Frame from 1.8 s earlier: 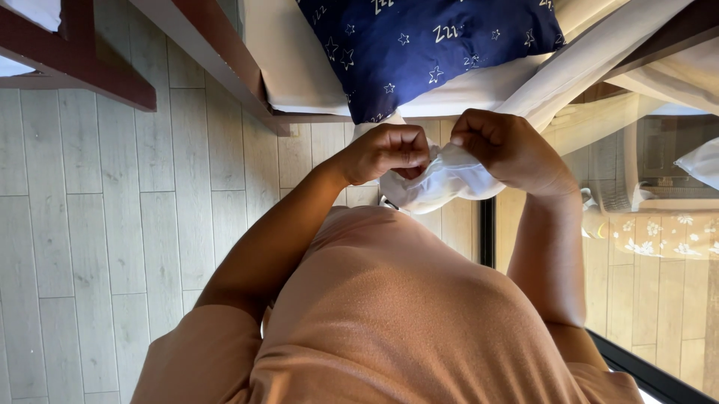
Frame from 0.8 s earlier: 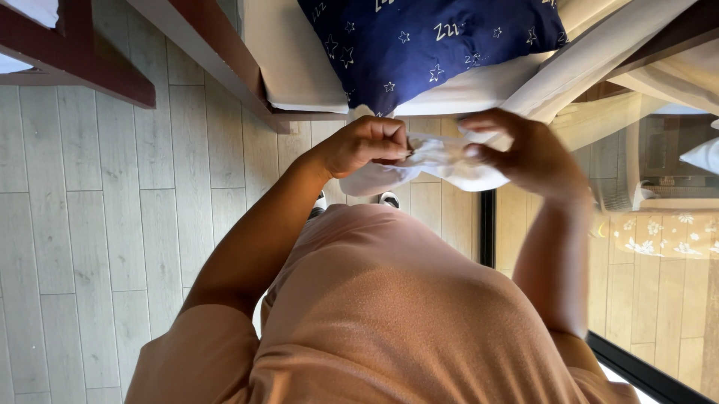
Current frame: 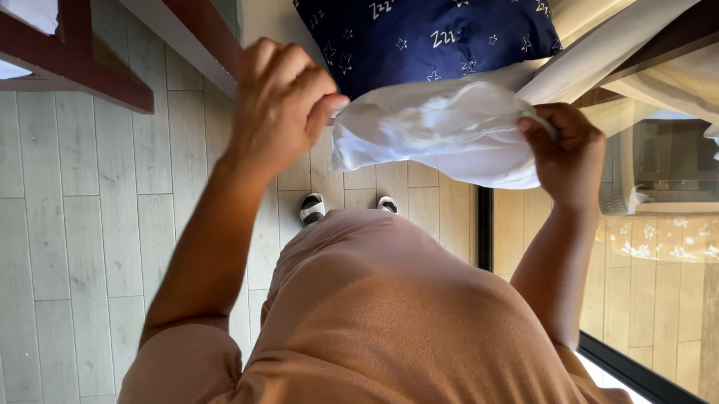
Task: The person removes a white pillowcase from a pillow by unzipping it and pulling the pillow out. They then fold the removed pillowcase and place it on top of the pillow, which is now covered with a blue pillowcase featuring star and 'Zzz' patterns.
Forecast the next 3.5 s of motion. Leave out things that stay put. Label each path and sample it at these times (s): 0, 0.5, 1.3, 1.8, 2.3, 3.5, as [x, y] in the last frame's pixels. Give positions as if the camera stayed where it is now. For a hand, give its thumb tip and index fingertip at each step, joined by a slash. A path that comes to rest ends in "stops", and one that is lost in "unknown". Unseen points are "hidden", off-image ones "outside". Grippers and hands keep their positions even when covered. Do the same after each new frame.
white pillowcase: [436, 132] [442, 153] [431, 158] [430, 173] [427, 173] [452, 162]
left hand: [348, 100]/[324, 95] [433, 154]/[439, 147] [417, 145]/[418, 141] [429, 153]/[430, 159] [423, 156]/[421, 159] [357, 127]/[356, 130]
right hand: [516, 122]/[521, 117] [474, 132]/[477, 128] [447, 147]/[451, 138] [445, 155]/[448, 148] [447, 161]/[452, 154] [530, 157]/[529, 153]

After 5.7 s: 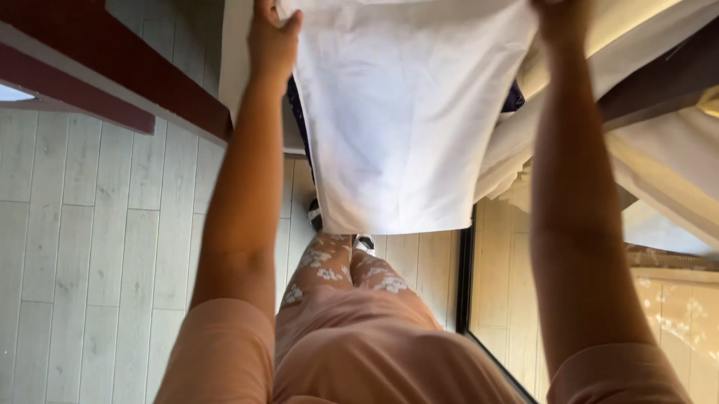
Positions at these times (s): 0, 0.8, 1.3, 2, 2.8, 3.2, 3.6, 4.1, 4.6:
white pillowcase: [402, 107] [388, 94] [383, 92] [367, 54] [345, 58] [349, 20] [352, 27] [358, 38] [345, 31]
navy pillow with stars and Zzz pattern: [512, 97] [512, 97] [385, 54] [375, 5] [361, 3] stops
left hand: [304, 25]/[293, 6] [316, 132]/[291, 130] [299, 103]/[291, 108] [249, 46]/[247, 45] outside outside outside outside [432, 2]/outside

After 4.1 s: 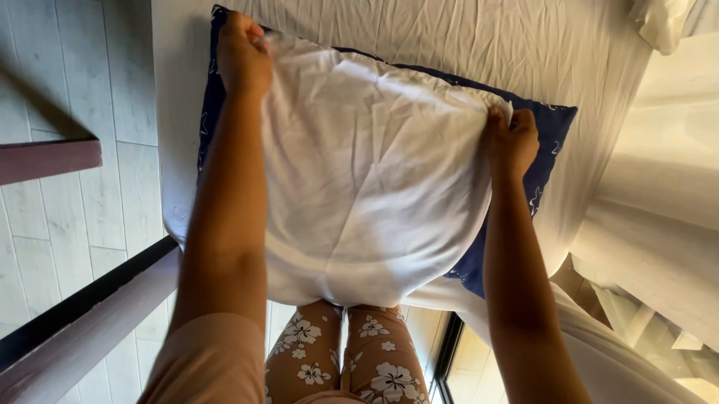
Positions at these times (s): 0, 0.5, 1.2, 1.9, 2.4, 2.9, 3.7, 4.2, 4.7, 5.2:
white pillowcase: [373, 180] [357, 162] [361, 175] [349, 172] [358, 181] [351, 172] [366, 178] [364, 182] [351, 182] [363, 178]
left hand: [270, 34]/[256, 25] [475, 161]/[478, 122] [288, 60]/[266, 34] [414, 129]/[410, 93] [285, 83]/[265, 53] [374, 162]/[372, 132] [286, 148]/[272, 118] [284, 148]/[271, 119] [408, 222]/[412, 193] [382, 201]/[382, 170]
right hand: [500, 107]/[513, 124] [447, 141]/[466, 112] [433, 140]/[455, 115] [434, 139]/[457, 113] [434, 140]/[457, 114] [437, 137]/[461, 111] [357, 203]/[371, 174] [434, 212]/[453, 188] stops

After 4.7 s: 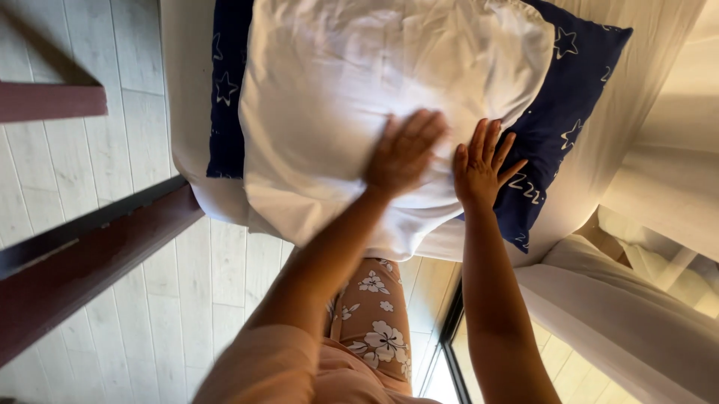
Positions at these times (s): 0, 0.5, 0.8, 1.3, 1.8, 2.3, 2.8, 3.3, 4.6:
white pillowcase: [376, 112] [389, 108] [387, 108] [390, 107] [385, 109] [380, 106] [426, 99] outside [415, 91]
left hand: [436, 157]/[443, 122] [410, 131]/[412, 95] [461, 142]/[473, 108] [340, 31]/outside [340, 32]/outside [267, 129]/[230, 117] outside outside outside
right hand: [467, 151]/[486, 121] [463, 147]/[489, 123] [466, 152]/[486, 126] [374, 109]/[388, 71] [469, 38]/outside [454, 203]/[463, 200] outside [697, 125]/[693, 131] [569, 10]/[579, 20]

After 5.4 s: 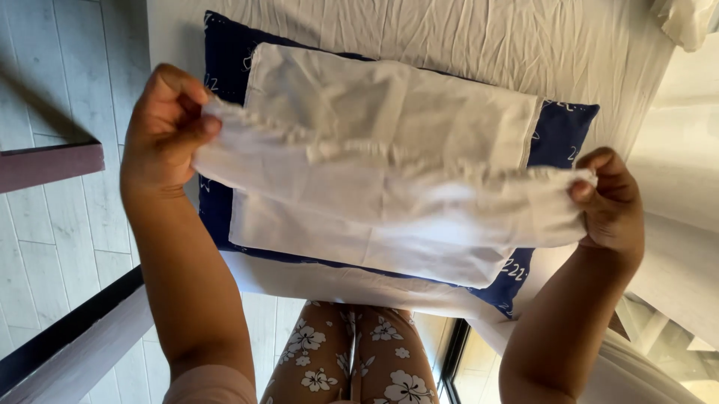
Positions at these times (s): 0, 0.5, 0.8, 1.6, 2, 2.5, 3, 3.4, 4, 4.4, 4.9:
white pillowcase: [384, 180] [384, 165] [379, 164] [380, 167] [372, 165] stops
left hand: [228, 117]/[208, 102] [274, 54]/[267, 48] [242, 99]/[245, 101] [266, 191]/[251, 180] [451, 197]/[450, 156] [296, 115]/[282, 84] [297, 113]/[287, 81] [484, 171]/[488, 133] [394, 113]/[377, 80] [343, 187]/[332, 155] [273, 170]/[249, 145]
right hand: [570, 177]/[580, 177] [514, 102]/[539, 103] [523, 160]/[528, 161] [485, 245]/[503, 235] [456, 167]/[481, 138] [357, 186]/[369, 150] [477, 123]/[497, 95] [486, 126]/[505, 99] [483, 121]/[504, 93] [483, 120]/[505, 92] [334, 248]/[342, 214]

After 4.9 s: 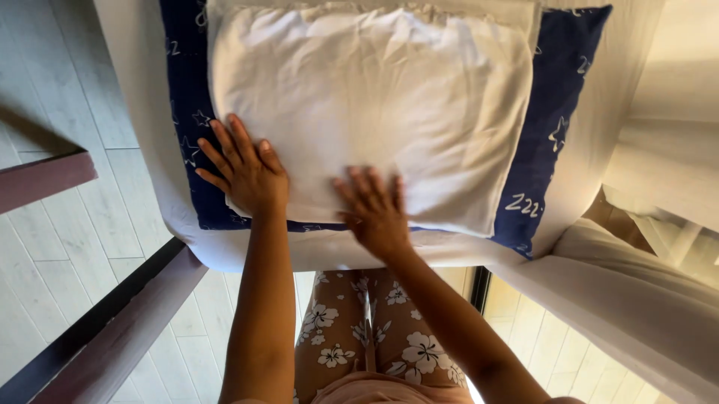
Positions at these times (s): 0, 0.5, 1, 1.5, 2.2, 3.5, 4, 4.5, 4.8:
white pillowcase: [368, 118] [374, 120] [386, 121] outside [383, 107] stops
left hand: [263, 140]/[232, 116] [239, 104]/[204, 85] [242, 16]/outside [78, 17]/outside [405, 179]/[399, 143] [262, 130]/[228, 101] [386, 72]/[377, 28] [280, 63]/[254, 29] [281, 62]/[258, 27]
right hand: [341, 213]/[344, 176] [502, 158]/[515, 145] [549, 35]/[556, 19] outside [503, 161]/[496, 146] [476, 102]/[502, 70] [473, 106]/[500, 72] [322, 111]/[322, 65] [470, 39]/[485, 6]

